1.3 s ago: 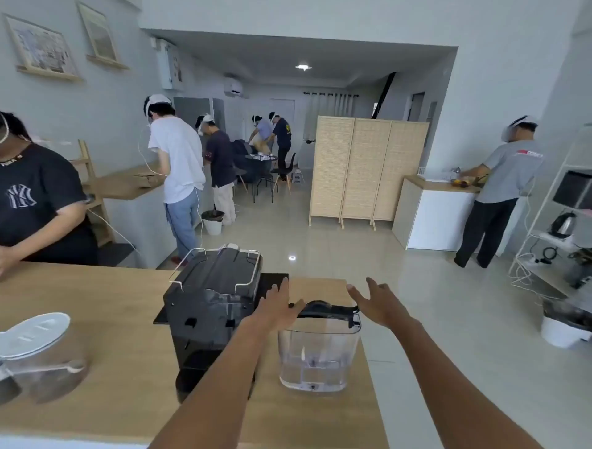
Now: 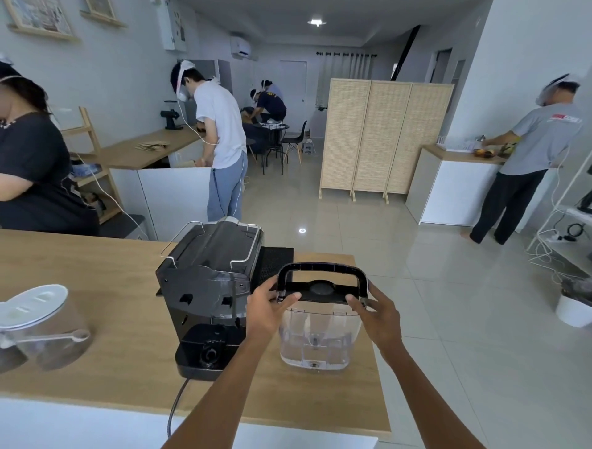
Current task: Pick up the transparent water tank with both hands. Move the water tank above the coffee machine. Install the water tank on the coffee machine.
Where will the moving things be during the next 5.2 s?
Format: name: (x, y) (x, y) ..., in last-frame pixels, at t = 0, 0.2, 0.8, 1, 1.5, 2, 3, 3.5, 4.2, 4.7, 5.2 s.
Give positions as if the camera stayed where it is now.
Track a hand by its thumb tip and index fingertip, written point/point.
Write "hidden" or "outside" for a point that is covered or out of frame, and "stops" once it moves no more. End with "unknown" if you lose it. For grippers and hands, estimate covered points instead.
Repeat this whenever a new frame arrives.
transparent water tank with black lid: (318, 326) (319, 327) (319, 326) (319, 326) (320, 328) (319, 326) (316, 329) (291, 327) (194, 309) (185, 310) (186, 315)
left hand: (301, 296)/(280, 277) (300, 296)/(288, 289) (289, 269)/(288, 283) (287, 272)/(289, 270) (286, 289)/(286, 270) (290, 298)/(282, 273) (301, 311)/(280, 275) (264, 310)/(242, 271) (173, 295)/(152, 257) (166, 295)/(146, 264) (163, 301)/(145, 270)
right hand: (347, 297)/(358, 276) (350, 292)/(361, 273) (353, 275)/(356, 266) (353, 278)/(360, 265) (350, 301)/(366, 278) (347, 309)/(362, 282) (344, 325)/(360, 289) (325, 319)/(341, 273) (231, 309)/(257, 265) (218, 307)/(241, 268) (220, 312)/(246, 276)

